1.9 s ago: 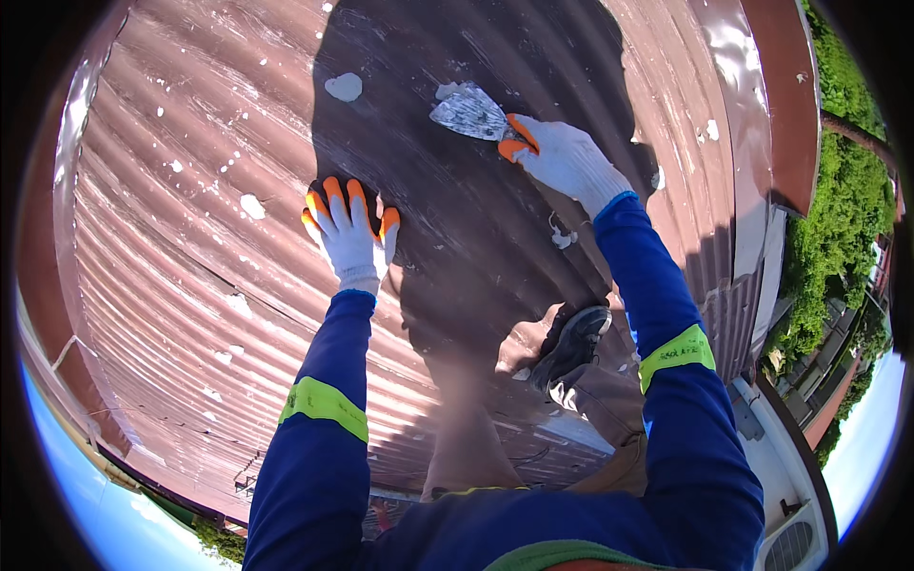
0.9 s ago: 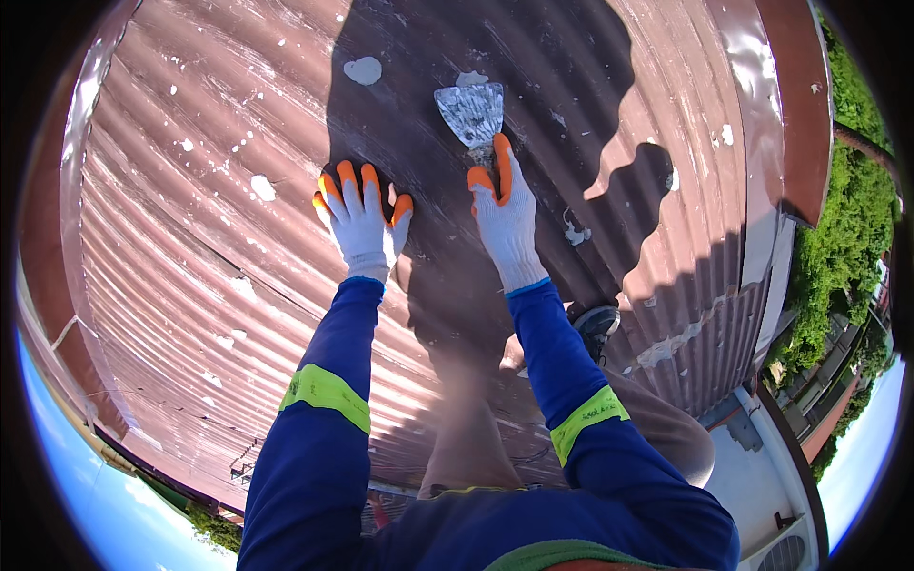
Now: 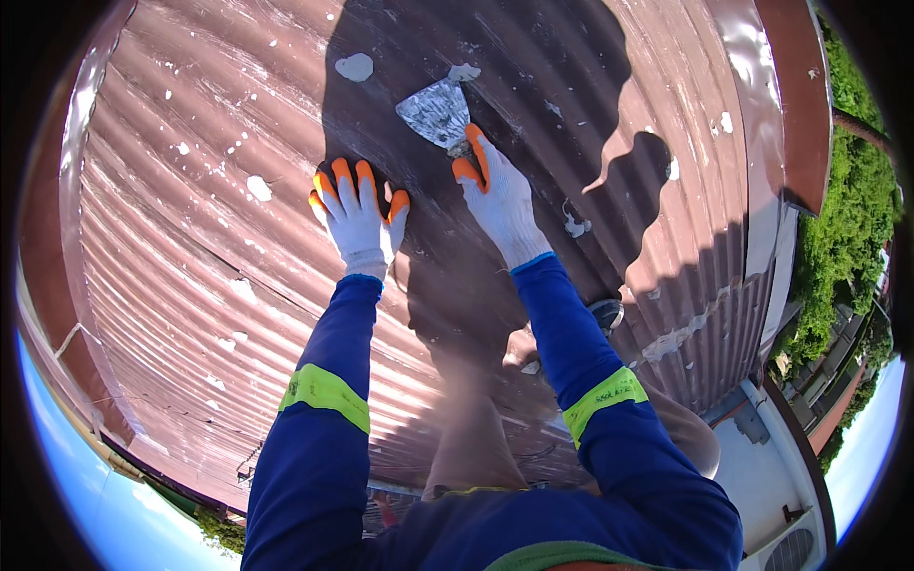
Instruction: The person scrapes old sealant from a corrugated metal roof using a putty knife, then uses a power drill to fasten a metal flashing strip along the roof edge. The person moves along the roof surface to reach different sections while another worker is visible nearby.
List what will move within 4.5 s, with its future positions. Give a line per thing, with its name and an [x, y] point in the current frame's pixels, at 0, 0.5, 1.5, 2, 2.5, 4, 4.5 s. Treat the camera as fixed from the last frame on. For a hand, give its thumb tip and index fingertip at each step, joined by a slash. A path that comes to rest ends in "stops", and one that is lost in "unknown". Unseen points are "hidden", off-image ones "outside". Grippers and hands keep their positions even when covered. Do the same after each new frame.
metal putty knife: [447, 128] [493, 35] [569, 128] [593, 168] [686, 398] [678, 495] [769, 489]
left hand: [399, 205]/[360, 167] [400, 199]/[361, 166] [399, 198]/[361, 165] [388, 184]/[349, 154] unknown
right hand: [474, 167]/[480, 124] [484, 79]/[522, 29] outside [602, 172]/[604, 145] [683, 421]/[688, 405] [684, 506]/[685, 498] [770, 497]/[773, 485]

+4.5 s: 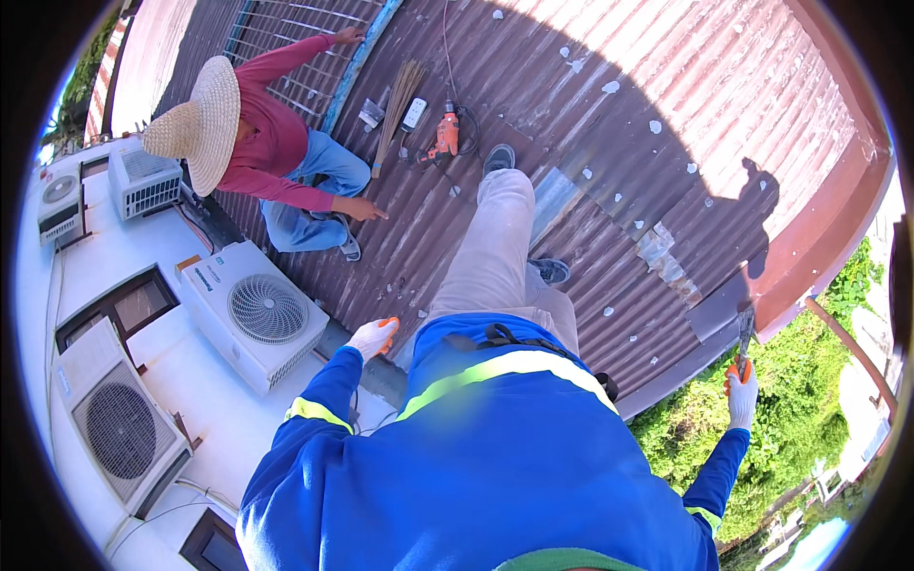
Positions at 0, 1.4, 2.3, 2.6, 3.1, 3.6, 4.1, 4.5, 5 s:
metal putty knife: [744, 340] [539, 348] [506, 309] [501, 336] [513, 349] [516, 390] [511, 363] [512, 287] [515, 260]
left hand: [398, 322]/[395, 330] [361, 386]/[370, 387] [361, 377]/[372, 374] [351, 361]/[363, 363] [355, 262]/[364, 259] [355, 243]/[357, 237] [356, 249]/[360, 245] [369, 326]/[367, 332] [321, 303]/[327, 300]
right hand: [727, 372]/[731, 361] [543, 376]/[546, 364] [516, 341]/[519, 328] [507, 362]/[512, 358] [515, 376]/[520, 372] [513, 409]/[517, 408] [508, 388]/[513, 384] [508, 315]/[512, 308] unknown

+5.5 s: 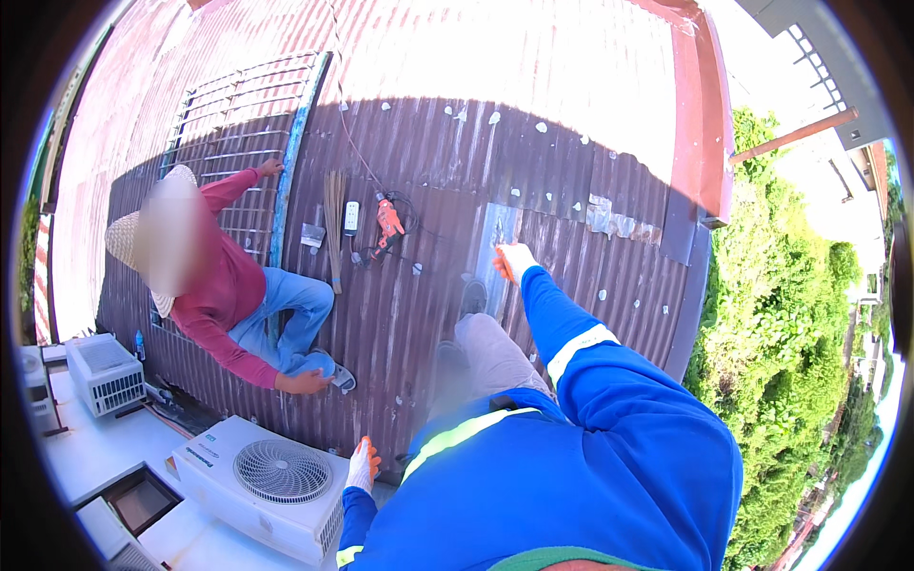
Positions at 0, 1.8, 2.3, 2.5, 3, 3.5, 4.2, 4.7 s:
metal putty knife: [498, 237] [534, 323] [559, 349] [576, 354] [579, 360] [574, 343] [578, 342] [584, 373]
left hand: [366, 437]/[369, 441] [373, 448]/[375, 447] [350, 419]/[352, 421] [358, 410]/[359, 410] [360, 373]/[360, 374] [362, 403]/[360, 406] [360, 385]/[361, 386] [351, 359]/[356, 362]
right hand: [496, 243]/[497, 247] [544, 341]/[543, 325] [564, 367]/[565, 356] [577, 370]/[578, 359] [579, 380]/[586, 370] [577, 366]/[581, 352] [582, 361]/[587, 349] [583, 390]/[588, 383]

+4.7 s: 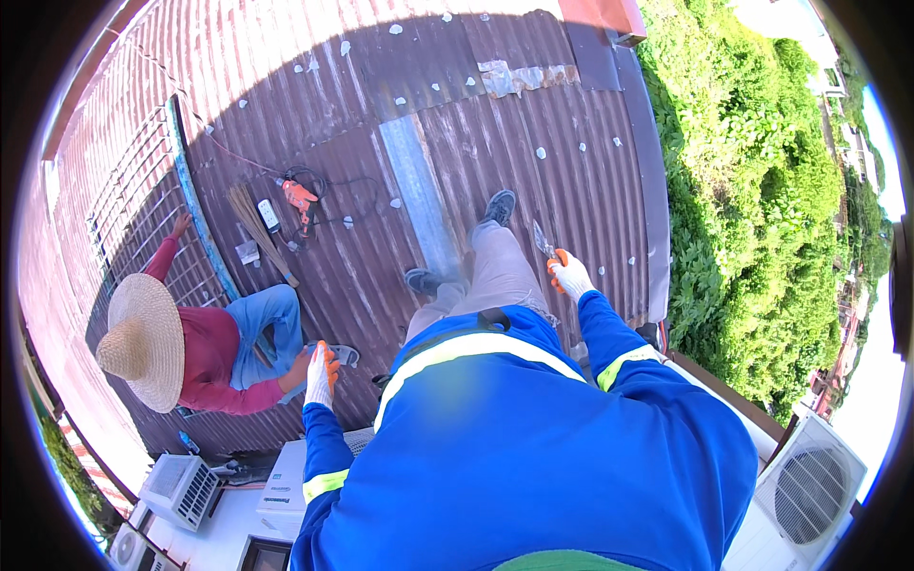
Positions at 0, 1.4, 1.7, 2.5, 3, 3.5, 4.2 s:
metal putty knife: [544, 244] [543, 431] [540, 428] [599, 386] [618, 363] [615, 371] [620, 360]
left hand: [320, 345]/[327, 344] [368, 222]/[364, 221] [386, 224]/[378, 220] [472, 371]/[468, 392] [483, 378]/[483, 395] [484, 371]/[486, 385] [491, 373]/[491, 388]
right hand: [550, 263]/[555, 252] [532, 448]/[530, 446] [538, 440]/[534, 443] [598, 405]/[596, 402] [617, 389]/[617, 381] [615, 395]/[617, 391] [619, 381]/[618, 376]

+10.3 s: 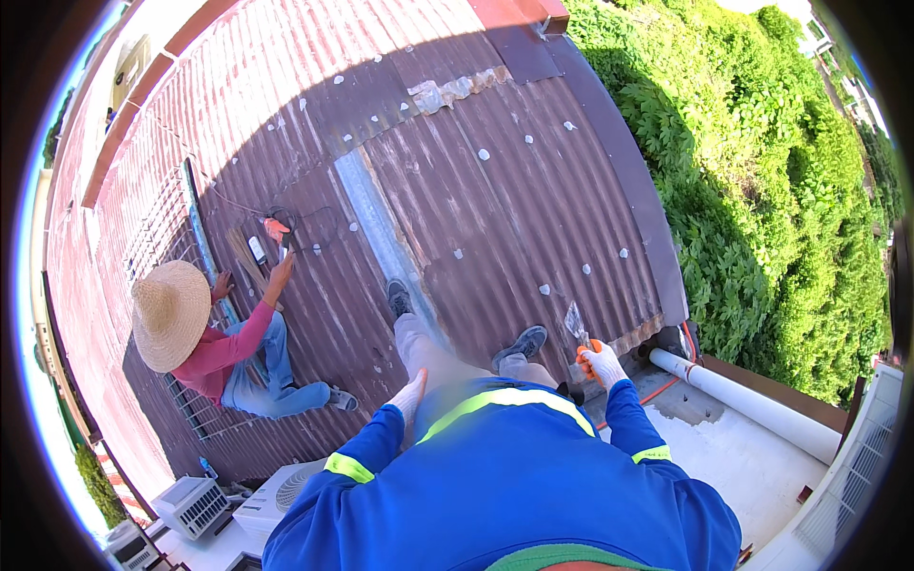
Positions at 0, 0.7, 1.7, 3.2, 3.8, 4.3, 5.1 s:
metal putty knife: [577, 327] [521, 172] [581, 336] [510, 215] outside [314, 29] outside
left hand: [422, 369]/[425, 388] [416, 371]/[424, 388] [595, 323]/[588, 297] [253, 208]/[264, 208] [193, 19]/[199, 21] [263, 11]/[270, 18] [313, 2]/[314, 7]
right hand: [582, 351]/[581, 345] [530, 210]/[537, 188] [585, 358]/[588, 346] [522, 220]/[529, 223] [364, 3]/[375, 4] [306, 27]/[318, 31] outside/[397, 1]

